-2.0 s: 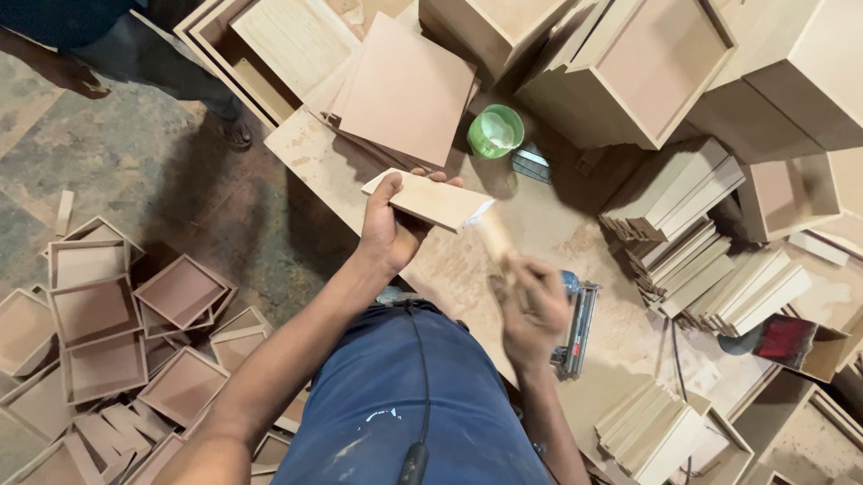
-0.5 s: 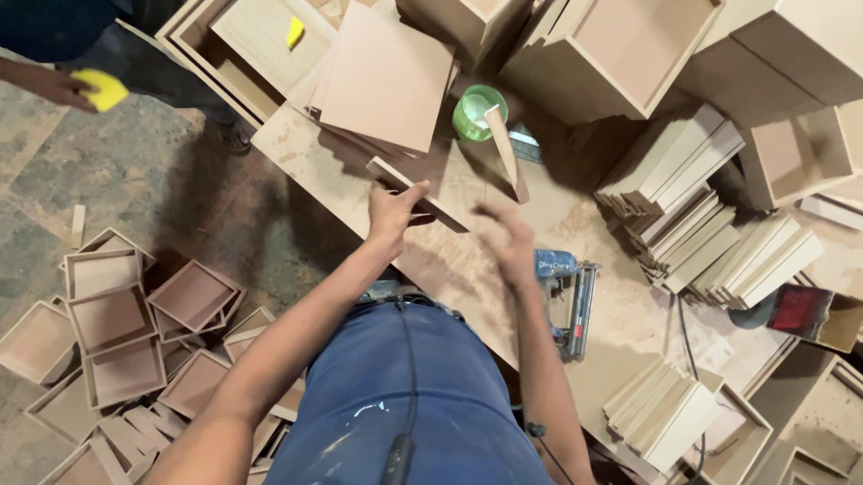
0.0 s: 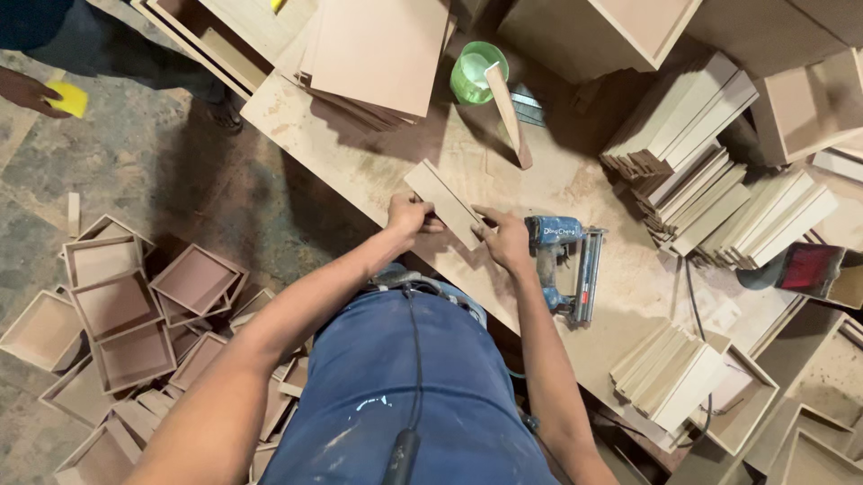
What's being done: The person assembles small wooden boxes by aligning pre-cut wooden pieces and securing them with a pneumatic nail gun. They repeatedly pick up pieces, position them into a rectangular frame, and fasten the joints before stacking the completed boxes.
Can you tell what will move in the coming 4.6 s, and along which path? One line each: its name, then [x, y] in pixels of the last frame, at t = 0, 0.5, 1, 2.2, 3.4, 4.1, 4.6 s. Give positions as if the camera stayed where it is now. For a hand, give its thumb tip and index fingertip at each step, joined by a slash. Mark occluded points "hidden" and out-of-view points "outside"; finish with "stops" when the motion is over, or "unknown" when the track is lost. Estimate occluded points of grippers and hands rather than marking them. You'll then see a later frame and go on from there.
grooved wooden strip: [446, 205] [467, 195] [458, 218] [454, 214] [466, 225] [466, 226] [477, 216]
thin square MDF panel: [379, 47] [379, 47] [379, 47] [482, 191] [495, 212] [497, 211] [486, 229]
left hand: [433, 204]/[433, 205] [460, 186]/[466, 168] [476, 225]/[488, 212] [409, 176]/[419, 168] [433, 185]/[445, 183] [433, 187]/[437, 184] [435, 192]/[433, 188]
right hand: [475, 227]/[477, 206] [459, 232]/[461, 231] [457, 257]/[459, 253] [497, 233]/[500, 226] [507, 254]/[508, 247] [504, 251]/[508, 248] [499, 256]/[505, 247]

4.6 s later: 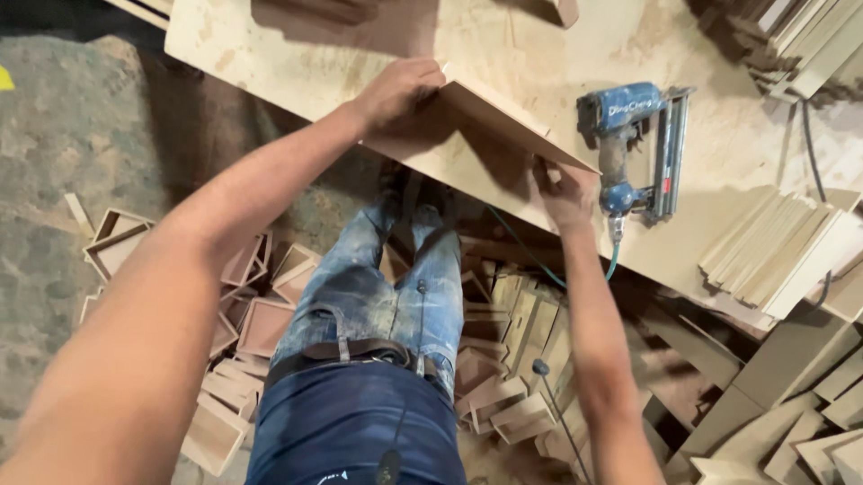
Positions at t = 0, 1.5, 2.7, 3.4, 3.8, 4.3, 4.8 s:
grooved wooden strip: [499, 119] [493, 136] [491, 129] [501, 103] [500, 99] stops
thin square MDF panel: [512, 127] [521, 113] [519, 103] [509, 119] [512, 113] [493, 120] [493, 120]
left hand: [434, 100]/[430, 94] [439, 90]/[439, 82] [441, 89]/[442, 75] [443, 92]/[435, 81] [442, 59]/[443, 70] [396, 150]/[392, 146] [387, 170]/[391, 172]
right hand: [536, 164]/[542, 151] [539, 160]/[548, 144] [537, 161]/[540, 147] [537, 162]/[538, 155] [546, 167]/[551, 156] [744, 92]/[749, 91] [766, 75]/[786, 89]

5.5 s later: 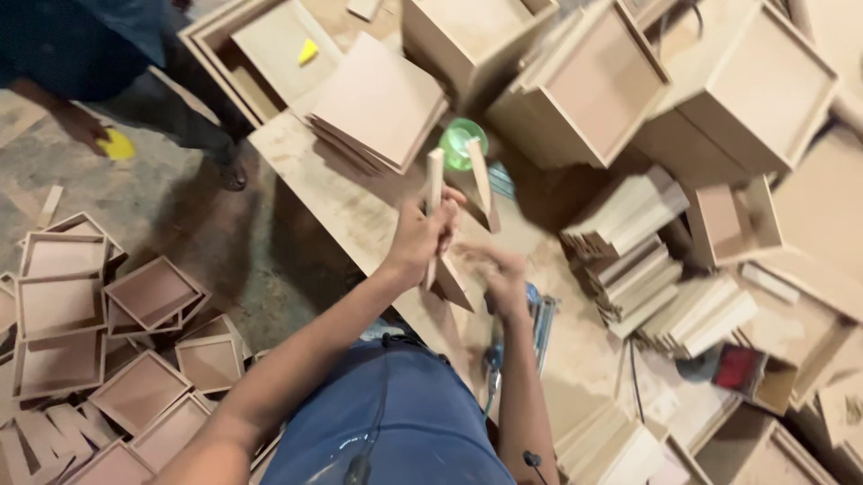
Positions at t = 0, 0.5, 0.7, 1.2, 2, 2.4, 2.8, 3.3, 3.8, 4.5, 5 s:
wooden glue spreader stick: [483, 183] [487, 168] [481, 198] [451, 216] [474, 202] [463, 203] [472, 218] [483, 221] [469, 239] [456, 243] [491, 187]
grooved wooden strip: [433, 216] [393, 213] [407, 206] [414, 206] [409, 209] [410, 189] [403, 188] [395, 180] [418, 179] [405, 179] [408, 175]
left hand: [461, 206]/[466, 200] [398, 230]/[397, 219] [405, 222]/[404, 211] [405, 219]/[413, 202] [410, 217]/[412, 206] [403, 199]/[402, 198] [398, 198]/[396, 201] [384, 153]/[388, 158] [396, 158]/[403, 160] [382, 158]/[389, 159] [384, 155]/[392, 157]
right hand: [475, 270]/[464, 246] [493, 192]/[492, 164] [493, 221]/[490, 195] [468, 253]/[470, 220] [486, 237]/[490, 204] [472, 236]/[469, 209] [478, 239]/[463, 232] [468, 256]/[483, 218] [457, 260]/[469, 227] [452, 271]/[450, 240] [472, 230]/[488, 198]

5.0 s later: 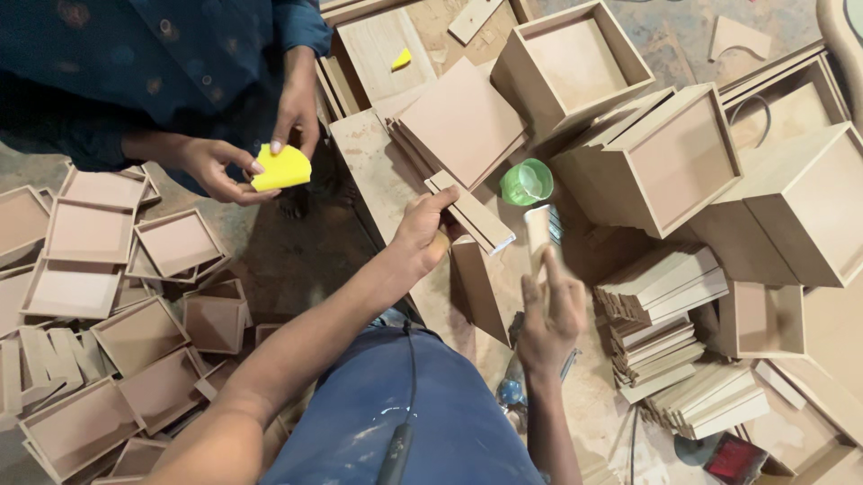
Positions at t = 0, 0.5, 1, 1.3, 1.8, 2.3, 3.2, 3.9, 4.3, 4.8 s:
wooden glue spreader stick: [539, 242] [493, 266] [548, 241] [556, 218] [544, 206] [554, 227] [546, 243] stops
thin square MDF panel: [481, 290] [481, 290] [481, 290] [481, 290] [481, 290] [481, 290] [481, 290] [481, 290] [481, 290] [500, 323]
grooved wooden strip: [471, 212] [458, 201] [448, 213] [443, 218] [446, 219] [489, 226] [508, 253] [543, 253] [572, 247] [563, 269]
left hand: [453, 188]/[459, 191] [438, 184]/[445, 186] [432, 193]/[436, 191] [429, 197]/[424, 188] [437, 209]/[434, 204] [482, 226]/[483, 215] [494, 239]/[496, 223] [536, 260]/[546, 244] [550, 260]/[571, 243] [549, 277]/[568, 266]
right hand: [529, 279]/[552, 253] [493, 296]/[507, 258] [541, 242]/[554, 239] [541, 228]/[554, 221] [531, 230]/[539, 216] [476, 263]/[499, 233] [486, 286]/[501, 270] [512, 283]/[532, 265] [587, 350]/[602, 333] [504, 362]/[516, 350]

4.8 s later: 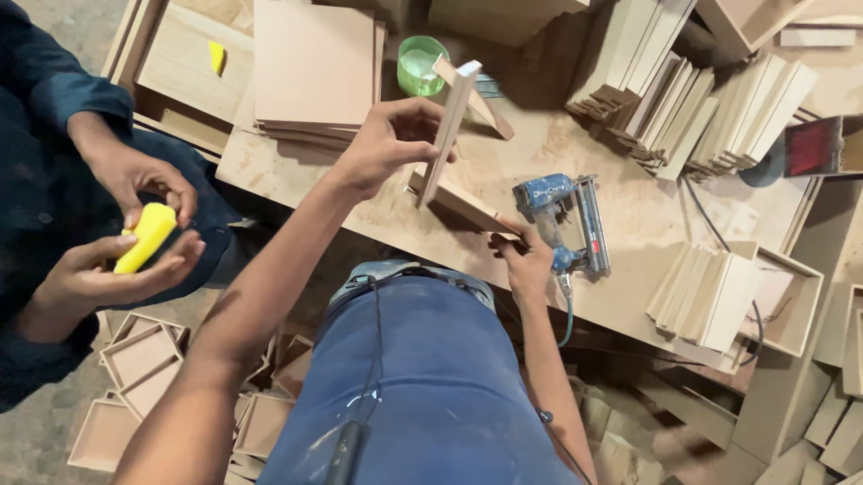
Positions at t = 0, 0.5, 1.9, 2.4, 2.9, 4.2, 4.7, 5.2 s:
grooved wooden strip: [448, 135] [476, 191] [468, 192] stops
left hand: [440, 155]/[452, 126] [470, 201]/[489, 188] [464, 208]/[484, 191] [468, 204]/[485, 190] [471, 197]/[484, 188] [470, 212]/[477, 192] [472, 211]/[478, 192] [470, 202]/[483, 188]

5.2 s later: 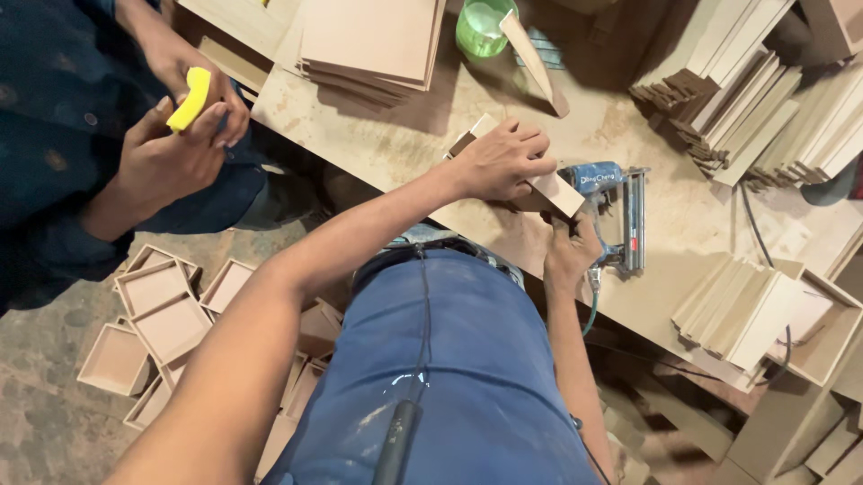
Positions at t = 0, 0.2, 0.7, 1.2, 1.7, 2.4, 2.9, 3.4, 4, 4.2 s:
left hand: [526, 183]/[544, 169] [525, 186]/[544, 169] [535, 195]/[542, 171] [530, 201]/[541, 175] [530, 197]/[540, 172] [532, 196]/[541, 168] [541, 187]/[541, 165] [541, 171]/[542, 160] [524, 174]/[524, 166] [524, 175]/[521, 168]
right hand: [556, 211]/[558, 208] [556, 211]/[559, 208] [561, 213]/[563, 208] [561, 215]/[567, 204] [560, 213]/[562, 204] [550, 208]/[557, 195] [547, 208]/[555, 196] [637, 185]/[636, 165] [542, 220]/[550, 208] [542, 222]/[547, 206]

